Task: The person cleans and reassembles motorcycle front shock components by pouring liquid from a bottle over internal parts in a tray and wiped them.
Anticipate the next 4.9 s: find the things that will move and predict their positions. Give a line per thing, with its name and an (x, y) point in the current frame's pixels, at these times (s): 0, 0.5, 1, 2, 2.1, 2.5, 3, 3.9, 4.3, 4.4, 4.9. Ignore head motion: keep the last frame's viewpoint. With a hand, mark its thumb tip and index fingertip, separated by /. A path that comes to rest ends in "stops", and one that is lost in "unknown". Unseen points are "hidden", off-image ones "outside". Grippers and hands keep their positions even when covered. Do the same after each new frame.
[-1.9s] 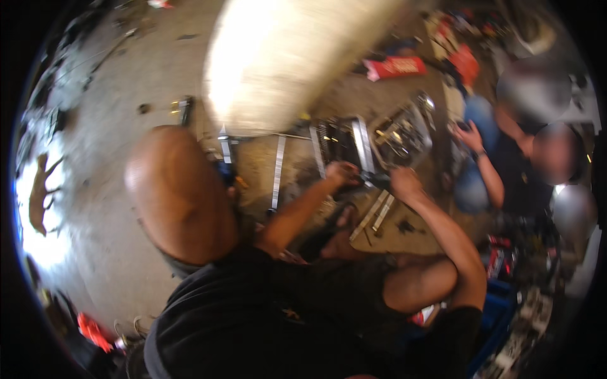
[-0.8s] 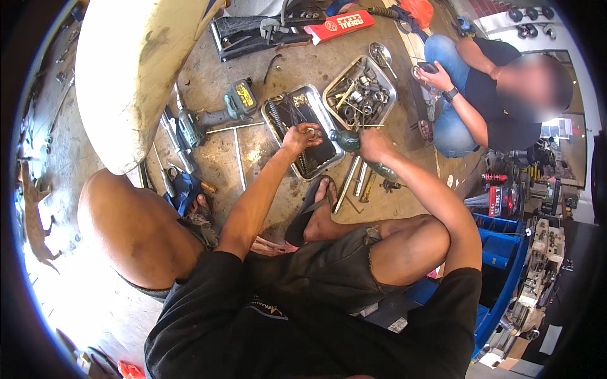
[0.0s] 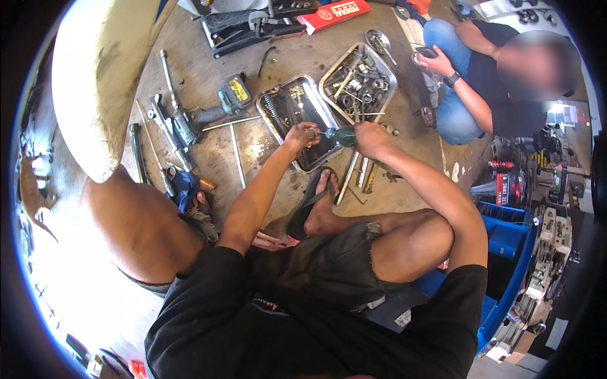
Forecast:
clear plastic bottle with blue cap: (358, 138) (371, 148) (360, 153) (349, 146) (345, 146) (343, 137) (341, 136) (329, 124) stops
blue cloth rag: (185, 189) (185, 189) (185, 189) (185, 189) (185, 189) (185, 189) (166, 118) (200, 46) (185, 67) stops
thin metal rod: (150, 137) (150, 137) (150, 137) (150, 137) (150, 137) (150, 137) (157, 83) (165, 53) hidden hidden hidden
small metal fork part: (314, 134) (314, 127) (295, 106) hidden hidden hidden hidden hidden hidden hidden hidden
left hand: (316, 127)/(319, 128) (306, 132)/(304, 131) (293, 109)/(289, 110) (201, 150)/(201, 154) (172, 173)/(171, 176) (155, 216)/(145, 212) (154, 77)/(143, 69) (218, 24)/(220, 18) (173, 62)/(167, 60) (171, 61)/(161, 61) (215, 28)/(211, 27)
right hand: (362, 142)/(363, 138) (359, 146)/(363, 137) (340, 157)/(345, 136) (339, 156)/(343, 129) (338, 155)/(342, 129) (338, 147)/(340, 121) (333, 147)/(337, 122) (324, 135)/(330, 113) stops

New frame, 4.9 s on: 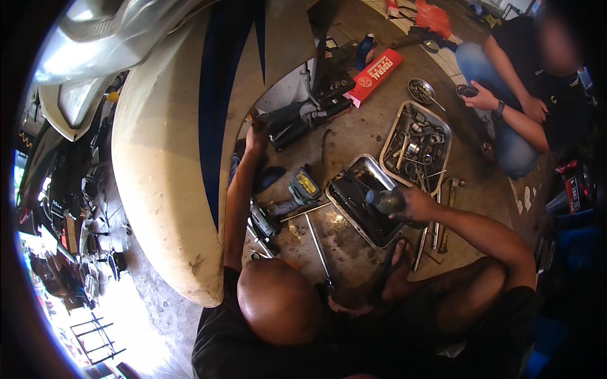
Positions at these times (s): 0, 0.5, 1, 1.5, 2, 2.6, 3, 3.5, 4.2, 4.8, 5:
left hand: (268, 124)/(265, 123) (264, 120)/(262, 117) (282, 125)/(282, 108) (282, 124)/(278, 107) (287, 251)/(290, 248) (338, 102)/(335, 96) (322, 95)/(315, 92) (323, 97)/(317, 93) (312, 101)/(309, 93) (329, 85)/(325, 84) (327, 84)/(323, 83)

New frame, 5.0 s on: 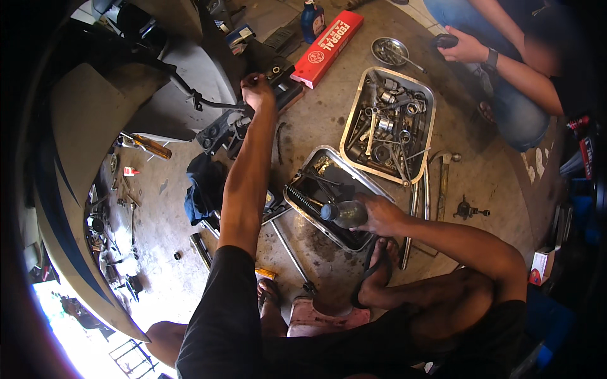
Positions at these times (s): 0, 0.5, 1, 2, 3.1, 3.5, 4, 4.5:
clear plastic bottle with blue cap: (353, 215) (356, 216) (354, 208) (329, 261) (335, 256) (329, 264) (340, 243) (401, 235)
small metal ring-shaped cap: (251, 81) (262, 78) (318, 169) (299, 234) (301, 240) (302, 235) (306, 222) (339, 210)
left hand: (262, 75)/(257, 76) (263, 77)/(264, 75) (314, 170)/(317, 163) (297, 239)/(299, 229) (302, 242)/(303, 234) (297, 236)/(303, 228) (310, 226)/(315, 217) (339, 204)/(343, 199)
right hand: (354, 230)/(354, 197) (358, 228)/(357, 199) (349, 227)/(341, 194) (333, 274)/(308, 253) (332, 275)/(317, 245) (331, 273)/(313, 251) (343, 261)/(340, 228) (398, 243)/(402, 220)

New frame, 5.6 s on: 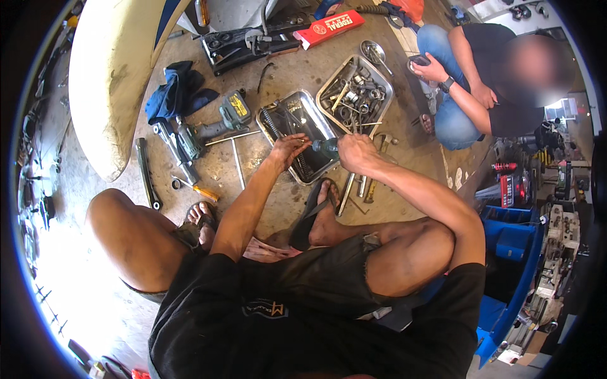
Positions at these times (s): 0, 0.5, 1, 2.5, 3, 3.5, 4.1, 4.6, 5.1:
clear plastic bottle with blue cap: (343, 150) (346, 149) (345, 151) (345, 154) (344, 154) (346, 155) (338, 156) (330, 157) (329, 165)
small metal ring-shaped cap: (301, 143) (299, 146) (296, 147) (298, 149) (296, 149) (299, 151) (291, 152) (281, 140) (236, 87)
left hand: (300, 141)/(304, 137) (297, 143)/(302, 139) (296, 144)/(299, 140) (296, 144)/(301, 141) (297, 149)/(299, 142) (297, 143)/(300, 145) (290, 146)/(292, 146) (282, 136)/(278, 136) (242, 91)/(243, 90)
right hand: (347, 149)/(348, 153) (346, 147)/(347, 152) (346, 151)/(346, 154) (345, 151)/(347, 155) (347, 152)/(347, 155) (346, 152)/(349, 155) (344, 155)/(344, 156) (334, 163)/(338, 157) (330, 174)/(335, 155)

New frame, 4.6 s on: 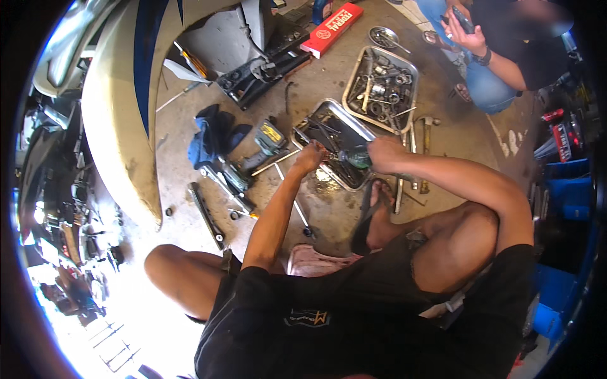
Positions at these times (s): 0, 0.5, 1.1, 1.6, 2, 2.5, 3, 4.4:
clear plastic bottle with blue cap: (372, 159) (375, 167) (384, 169) (387, 172) (385, 171) (385, 172) hidden (385, 175)
small metal ring-shaped cap: (324, 153) (267, 116) (238, 65) (245, 68) (239, 71) (241, 71) (242, 72) hidden
left hand: (325, 149)/(322, 149) (273, 118)/(274, 117) (243, 67)/(241, 64) (251, 67)/(248, 65) (247, 70)/(244, 66) (248, 72)/(244, 68) (246, 77)/(244, 70) (284, 39)/(281, 39)
right hand: (377, 164)/(380, 157) (376, 176)/(378, 156) (383, 179)/(386, 160) (390, 180)/(388, 164) stops

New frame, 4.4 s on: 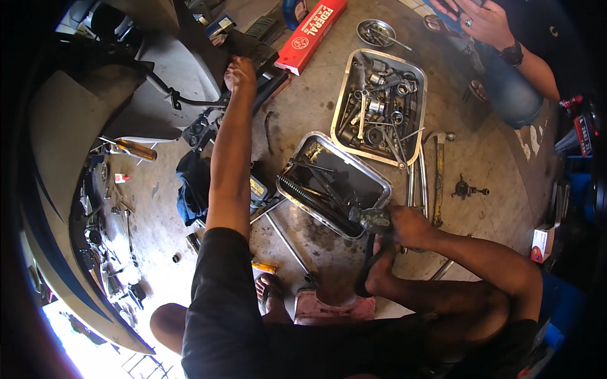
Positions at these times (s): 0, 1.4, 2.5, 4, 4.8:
left hand: (243, 63)/(241, 63) (297, 89)/(300, 91) (303, 109)/(300, 106) (298, 119)/(298, 113) (299, 88)/(302, 88)

